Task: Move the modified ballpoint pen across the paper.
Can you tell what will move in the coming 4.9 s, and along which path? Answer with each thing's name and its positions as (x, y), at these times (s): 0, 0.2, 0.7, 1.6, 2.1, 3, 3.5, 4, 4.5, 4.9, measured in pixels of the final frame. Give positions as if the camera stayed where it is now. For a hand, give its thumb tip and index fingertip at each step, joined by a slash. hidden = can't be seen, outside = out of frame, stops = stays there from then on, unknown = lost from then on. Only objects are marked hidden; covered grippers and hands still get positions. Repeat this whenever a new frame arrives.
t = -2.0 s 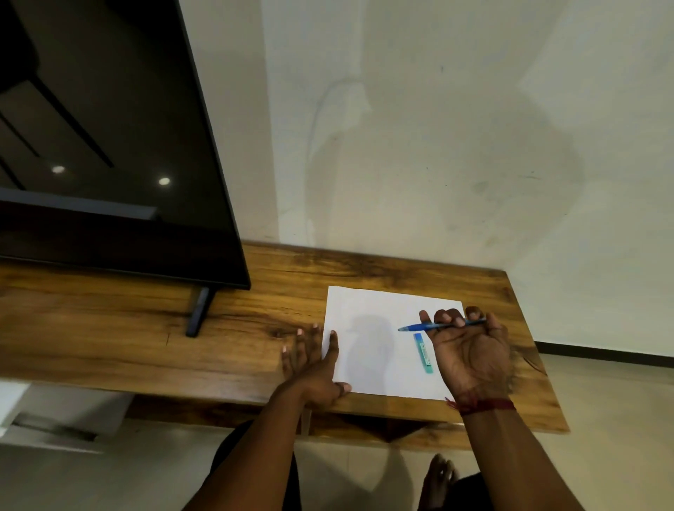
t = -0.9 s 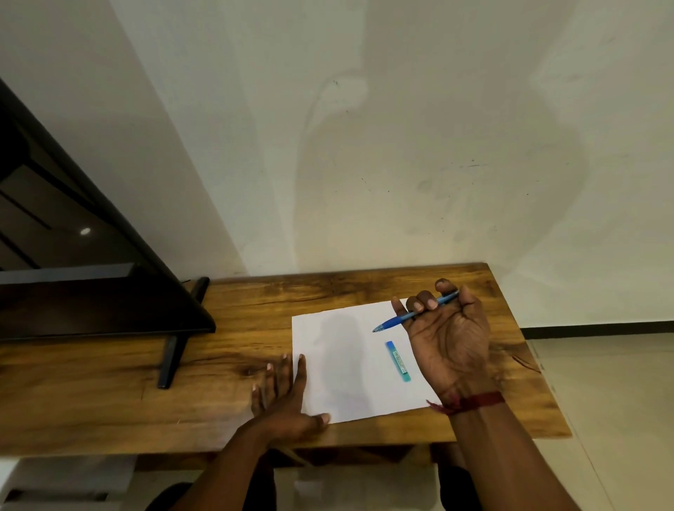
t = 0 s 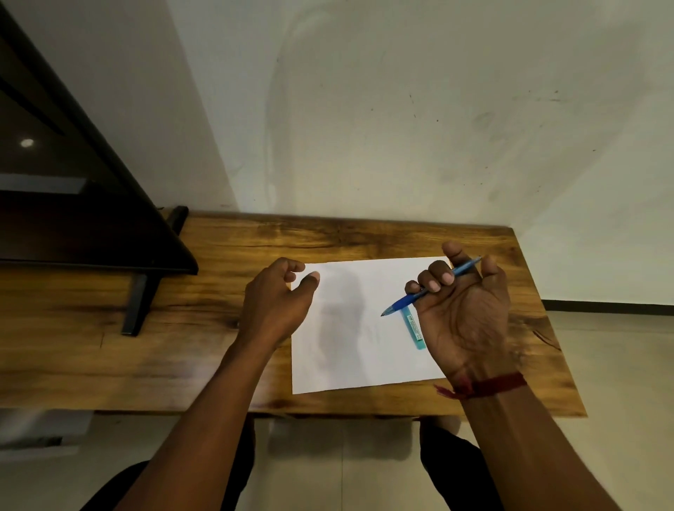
blue pen: (432, 287) (429, 291) (426, 287) (435, 282) (436, 283) (441, 298) (442, 296) stops
left hand: (314, 270)/(302, 265) (312, 271)/(303, 268) (318, 269)/(309, 266) (315, 263)/(314, 269) (321, 260)/(322, 267) (322, 264)/(322, 271) stops
right hand: (473, 255)/(442, 249) (466, 259)/(441, 253) (472, 252)/(439, 251) (488, 245)/(459, 242) (490, 241)/(460, 252) (484, 260)/(470, 289) (487, 264)/(471, 289) (488, 260)/(473, 288) stops

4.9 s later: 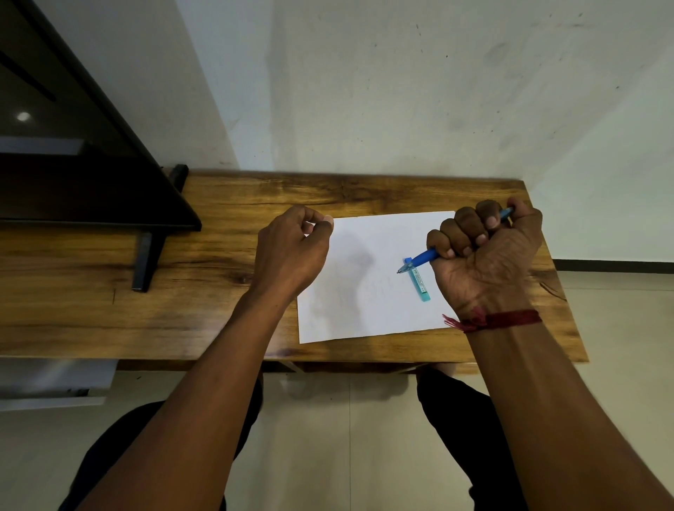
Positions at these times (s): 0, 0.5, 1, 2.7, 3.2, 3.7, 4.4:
blue pen: (456, 241) (464, 240) (462, 240) hidden hidden (444, 226) (370, 257)
left hand: (326, 213)/(326, 223) (324, 210)/(324, 221) (323, 210)/(324, 222) (324, 212)/(322, 222) (324, 211)/(322, 221) (321, 210)/(320, 219) (326, 261)/(318, 239)

